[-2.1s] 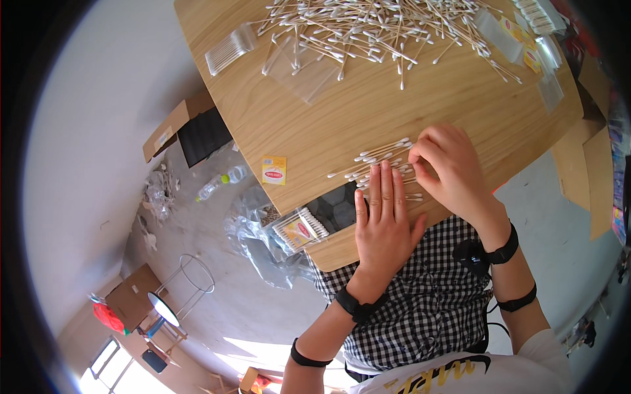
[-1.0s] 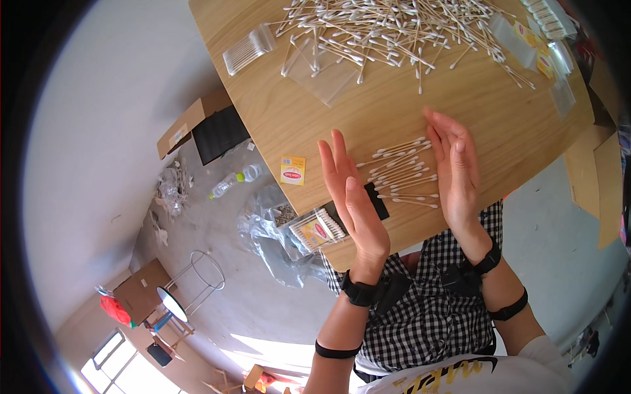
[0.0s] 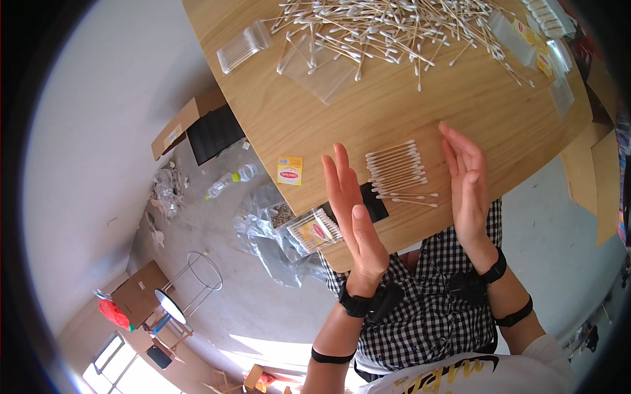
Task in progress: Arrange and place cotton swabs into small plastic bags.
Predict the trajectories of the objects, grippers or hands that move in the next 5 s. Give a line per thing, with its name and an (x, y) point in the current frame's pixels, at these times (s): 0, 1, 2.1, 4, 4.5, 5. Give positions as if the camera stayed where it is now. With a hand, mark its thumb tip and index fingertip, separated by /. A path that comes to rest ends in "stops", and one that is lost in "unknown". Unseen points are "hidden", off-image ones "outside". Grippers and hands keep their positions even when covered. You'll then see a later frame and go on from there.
left hand: (362, 205)/(324, 153) (351, 194)/(316, 144) (442, 198)/(389, 150) unknown
right hand: (472, 175)/(443, 133) (462, 147)/(439, 108) (455, 152)/(445, 151) (444, 156)/(434, 164) (444, 155)/(434, 160) (442, 154)/(433, 158)

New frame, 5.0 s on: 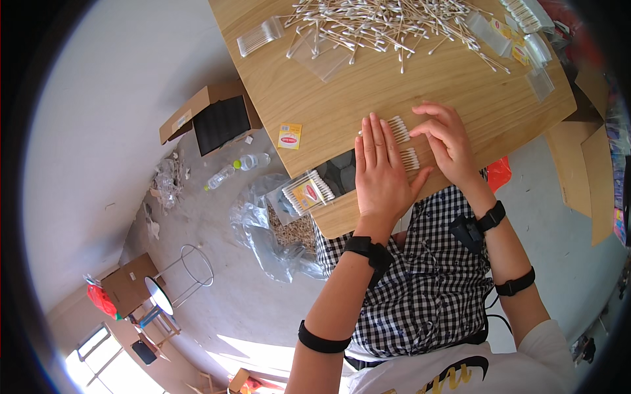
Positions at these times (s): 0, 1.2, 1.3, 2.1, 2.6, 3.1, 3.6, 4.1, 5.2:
bunch of cotton swabs: hidden (396, 159) (395, 159) (399, 168) (390, 160) (378, 171) (383, 171) (387, 172) (331, 184)
small bunch of four cotton swabs: hidden (389, 127) (390, 126) (406, 94) stops
right hand: (427, 135)/(418, 138) (420, 142)/(414, 140) (419, 141)/(414, 138) (447, 142)/(445, 130) (424, 137)/(424, 108) (375, 150)/(371, 112) (387, 144)/(374, 111) (393, 144)/(377, 110) (333, 158)/(313, 130)

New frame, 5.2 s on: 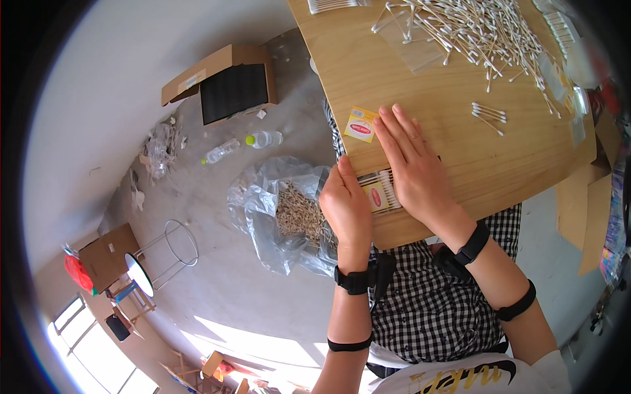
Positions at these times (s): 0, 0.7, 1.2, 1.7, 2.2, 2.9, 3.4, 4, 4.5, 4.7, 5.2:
bunch of cotton swabs: (388, 185) (381, 189) (375, 191) hidden hidden hidden hidden hidden hidden hidden hidden
small bunch of four cotton swabs: (489, 116) (489, 116) (489, 116) (479, 157) (481, 159) (485, 169) (483, 169) hidden hidden hidden hidden
bunch of cotton swabs: hidden hidden hidden hidden (530, 80) (519, 68) (488, 117) (467, 144) (461, 150) (459, 146) (455, 147)
left hand: (342, 158)/(352, 172) (355, 160)/(357, 166) (305, 174)/(309, 176) (460, 170)/(470, 143) (460, 170)/(464, 159) (461, 179)/(467, 169) (463, 178)/(467, 170) (458, 160)/(458, 127) (457, 166)/(459, 117) (446, 161)/(452, 131) (437, 162)/(437, 147)
right hand: (393, 157)/(380, 121) (360, 171)/(350, 131) (473, 125)/(484, 89) (472, 164)/(474, 151) (522, 90)/(531, 75) (521, 78)/(528, 70) (509, 129)/(513, 124) (486, 147)/(488, 139) (469, 142)/(466, 128) (471, 144)/(468, 128) (476, 147)/(478, 138)

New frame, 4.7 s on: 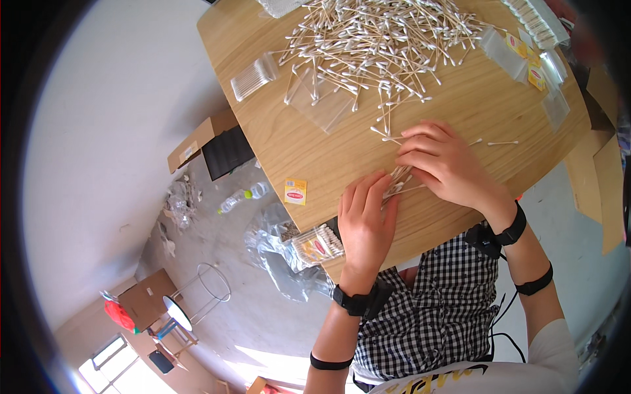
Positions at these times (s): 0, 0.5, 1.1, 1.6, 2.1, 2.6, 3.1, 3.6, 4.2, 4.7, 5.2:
bunch of cotton swabs: (398, 181) (394, 184) (398, 180) (409, 173) (417, 190) (411, 173) (409, 175) (404, 169) (404, 171) (397, 183) (397, 183)
single cotton swab: hidden hidden hidden hidden hidden hidden hidden (424, 164) (498, 169) hidden hidden
left hand: (391, 198)/(383, 172) (379, 202)/(373, 190) (381, 179)/(378, 172) (440, 195)/(387, 161) (447, 216)/(399, 179) (440, 206)/(396, 161) (451, 210)/(398, 166) (443, 198)/(391, 150) (440, 198)/(391, 148) (340, 229)/(313, 201) (368, 221)/(339, 180)
right hand: (414, 174)/(404, 161) (420, 176)/(417, 168) (428, 181)/(424, 175) (468, 184)/(460, 164) (447, 117)/(448, 114) (455, 133)/(454, 132) (457, 137)/(450, 136) (452, 153)/(448, 142) (520, 174)/(521, 165) (433, 223)/(442, 176) (448, 179)/(452, 140)

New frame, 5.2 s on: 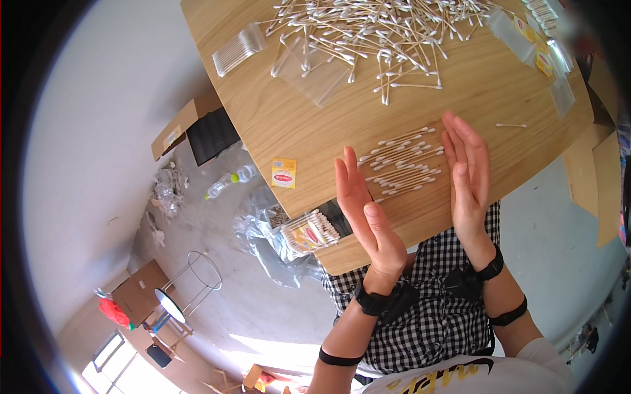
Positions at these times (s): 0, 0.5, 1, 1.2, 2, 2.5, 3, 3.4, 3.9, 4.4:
bunch of cotton swabs: (402, 163) (403, 164) (402, 160) (402, 162) (402, 160) (400, 169) (396, 168) (403, 165) (397, 171) (394, 173)
single cotton swab: hidden hidden hidden (408, 158) (519, 193) hidden hidden hidden hidden hidden
left hand: (370, 206)/(335, 158) (369, 203)/(337, 155) (455, 218)/(404, 167) (455, 220)/(407, 173) (451, 212)/(402, 161) (388, 199)/(320, 147) (357, 187)/(334, 129) (444, 191)/(386, 129) (357, 187)/(330, 123) (336, 219)/(291, 157)
right hand: (457, 161)/(460, 118) (476, 170)/(447, 123) (442, 161)/(443, 143) (428, 160)/(424, 152) (532, 205)/(534, 196) (489, 142)/(466, 115) (451, 137)/(417, 105) (484, 141)/(453, 102) (466, 159)/(422, 112) (494, 162)/(456, 107)

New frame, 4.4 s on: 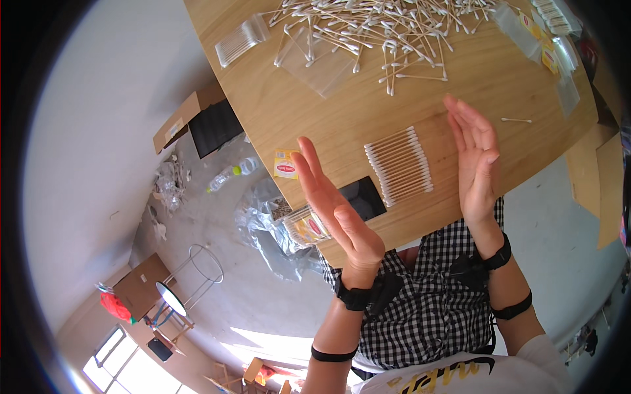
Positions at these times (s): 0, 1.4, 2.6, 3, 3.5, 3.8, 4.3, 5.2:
bunch of cotton swabs: (398, 165) hidden (411, 156) (411, 157) (411, 157) (410, 157) (410, 160) (410, 166)
right hand: (498, 156)/(460, 101) (437, 186)/(443, 186) (446, 172)/(440, 178) (450, 167)/(439, 169) (450, 164)/(439, 164) (447, 163)/(435, 160) (447, 160)/(435, 155) (441, 153)/(428, 151)

